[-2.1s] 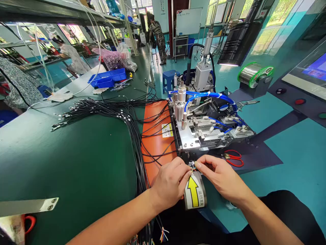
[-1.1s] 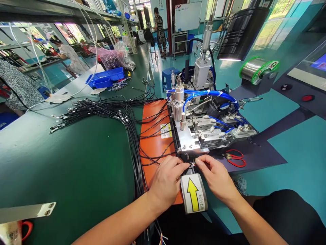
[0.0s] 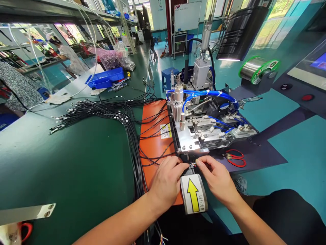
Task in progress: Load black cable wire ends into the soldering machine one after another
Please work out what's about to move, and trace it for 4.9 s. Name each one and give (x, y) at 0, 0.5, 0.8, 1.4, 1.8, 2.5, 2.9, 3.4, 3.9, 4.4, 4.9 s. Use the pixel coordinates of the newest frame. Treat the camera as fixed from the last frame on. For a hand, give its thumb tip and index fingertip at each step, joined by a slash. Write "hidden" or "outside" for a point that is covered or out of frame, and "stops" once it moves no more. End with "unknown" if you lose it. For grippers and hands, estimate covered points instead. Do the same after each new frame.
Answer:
right hand: (198, 160)/(196, 166) (202, 166)/(197, 164) (203, 168)/(197, 164) (202, 168)/(196, 164) (203, 169)/(197, 166) (201, 168)/(196, 163) (200, 169)/(195, 164) (201, 169)/(196, 164) (199, 161)/(196, 161) (199, 163)/(196, 163) (196, 162)/(195, 165)

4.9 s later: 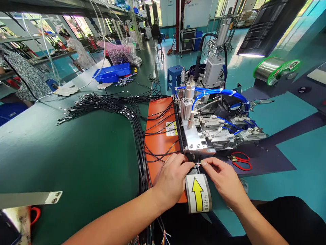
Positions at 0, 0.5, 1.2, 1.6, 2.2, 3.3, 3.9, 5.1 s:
large bundle of black cables: (135, 122) (135, 122) (135, 122) (135, 122) (135, 122) (135, 122) (135, 122) (127, 121)
left hand: (188, 170)/(195, 167) (188, 170)/(194, 167) (188, 169)/(195, 167) (189, 169)/(195, 168) (189, 169)/(195, 168) (183, 169)/(188, 168) (144, 142)/(135, 139) (129, 148)/(124, 142)
right hand: (202, 161)/(200, 164) (202, 161)/(202, 168) (203, 164)/(202, 170) (206, 163)/(203, 163) (204, 163)/(201, 164) (205, 160)/(204, 166) (164, 237)/(160, 217) unknown

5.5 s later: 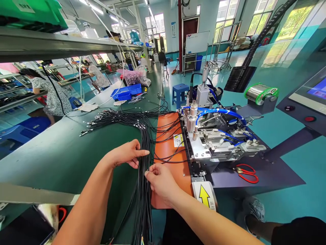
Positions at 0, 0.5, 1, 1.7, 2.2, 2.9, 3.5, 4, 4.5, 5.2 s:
black cable with stripped wire ends: (149, 171) (152, 169) (171, 167) (175, 162) (175, 163) (175, 166) stops
left hand: (151, 153)/(140, 151) (152, 158)/(145, 153) (153, 163)/(147, 153) (207, 180)/(202, 184) (208, 181)/(209, 180) (205, 175)/(202, 180) (205, 174)/(202, 179) (205, 175)/(203, 180) stops
right hand: (144, 173)/(149, 174) (145, 167)/(154, 171) (168, 181)/(168, 176) (214, 182)/(212, 175) (220, 187)/(220, 174) (215, 184)/(212, 176) (212, 185)/(208, 178) (215, 175)/(211, 172) (212, 174)/(208, 173) (211, 174)/(210, 180)

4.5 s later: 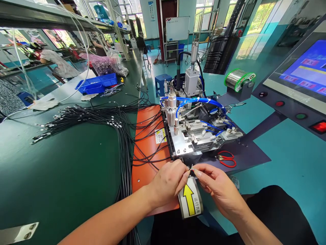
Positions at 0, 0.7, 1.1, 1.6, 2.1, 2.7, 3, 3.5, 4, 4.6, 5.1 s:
left hand: (188, 174)/(187, 178) (189, 175)/(188, 178) (188, 173)/(186, 178) (189, 175)/(188, 178) (186, 173)/(191, 172) (183, 175)/(189, 175) (176, 176)/(185, 173) stops
right hand: (195, 171)/(192, 170) (194, 171)/(193, 177) (196, 174)/(193, 176) (197, 174)/(195, 179) (199, 167)/(198, 172) (196, 166)/(194, 172) (192, 166)/(192, 172) (191, 164)/(190, 170) stops

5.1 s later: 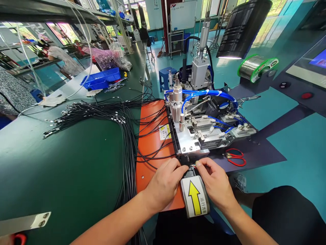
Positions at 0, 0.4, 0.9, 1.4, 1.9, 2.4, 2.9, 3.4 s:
left hand: (182, 174)/(190, 171) (182, 174)/(189, 171) (182, 174)/(190, 171) (181, 174)/(190, 171) (182, 173)/(189, 172) (181, 173)/(189, 171) (183, 174)/(187, 171) (179, 172)/(183, 171)
right hand: (196, 162)/(195, 168) (196, 162)/(195, 169) (198, 168)/(196, 175) (197, 166)/(198, 172) (199, 164)/(196, 165) (198, 164)/(196, 167) (197, 162)/(197, 168) (198, 161)/(197, 167)

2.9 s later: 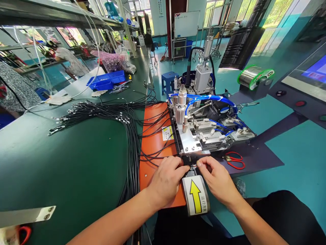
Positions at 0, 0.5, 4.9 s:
small bunch of soldered black cables: hidden (151, 99) (132, 78)
left hand: (185, 172)/(189, 170) (181, 171)/(184, 170) (137, 70)/(140, 73)

